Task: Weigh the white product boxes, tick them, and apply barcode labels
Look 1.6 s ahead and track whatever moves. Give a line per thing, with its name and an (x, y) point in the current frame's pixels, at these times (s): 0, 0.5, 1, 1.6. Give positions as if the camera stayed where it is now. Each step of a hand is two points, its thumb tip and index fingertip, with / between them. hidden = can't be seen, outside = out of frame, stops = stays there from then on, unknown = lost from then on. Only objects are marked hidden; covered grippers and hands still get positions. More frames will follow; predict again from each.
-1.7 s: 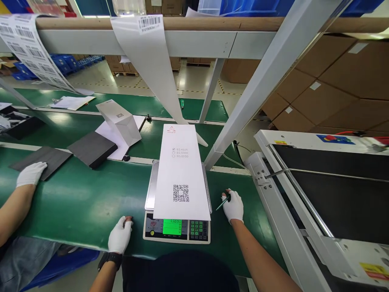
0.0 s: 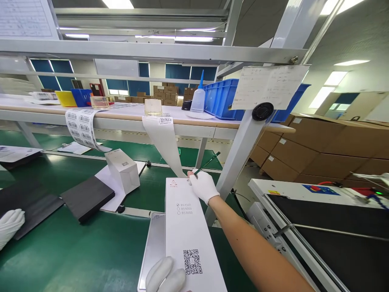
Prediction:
green pen: (206, 164) (207, 165) (230, 172) (174, 143)
right hand: (190, 172)/(189, 180) (191, 171)/(190, 180) (202, 161)/(197, 165) (172, 119)/(173, 122)

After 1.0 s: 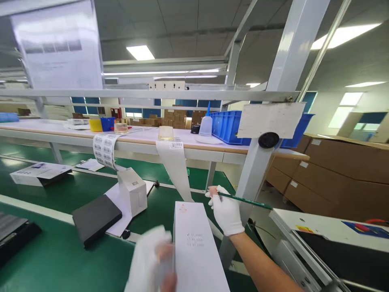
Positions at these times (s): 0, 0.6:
green pen: (242, 200) (183, 165)
left hand: (171, 258)/(175, 239) (170, 143)/(159, 142)
right hand: (211, 185)/(206, 189) (181, 143)/(183, 145)

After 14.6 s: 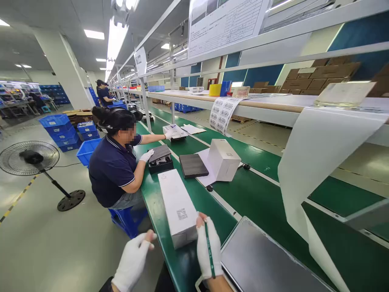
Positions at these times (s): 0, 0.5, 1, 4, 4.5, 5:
white product box: (178, 204) (165, 213) (219, 212) hidden hidden (335, 268)
green pen: (209, 247) outside outside outside outside outside
left hand: (155, 233)/(154, 234) (175, 237)/(148, 217) (221, 259)/(193, 206) unknown
right hand: (197, 216)/(194, 213) (241, 277)/(226, 267) outside (347, 211)/(341, 223) (353, 213)/(347, 225) outside

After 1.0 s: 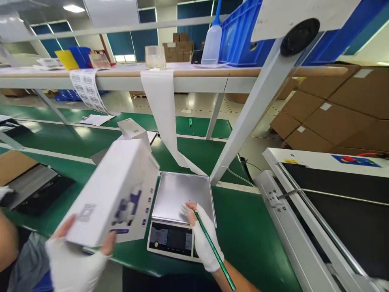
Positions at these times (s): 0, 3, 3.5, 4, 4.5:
white product box: (115, 193) hidden hidden (183, 172) (183, 172)
green pen: (213, 247) (206, 130) (207, 130) (234, 126) (174, 99)
barcode label: hidden (169, 71) (169, 71) (169, 71) (161, 76)
right hand: (191, 210)/(185, 204) (186, 137)/(187, 145) (188, 137)/(189, 145) (199, 118)/(198, 126) (166, 79)/(167, 69)

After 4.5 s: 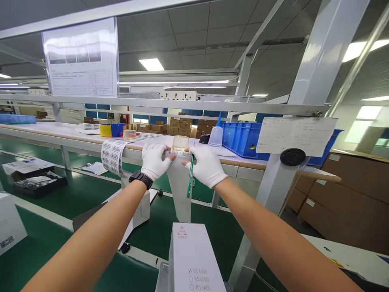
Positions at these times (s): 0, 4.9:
white product box: (10, 223) outside
left hand: (173, 153)/(169, 150) outside

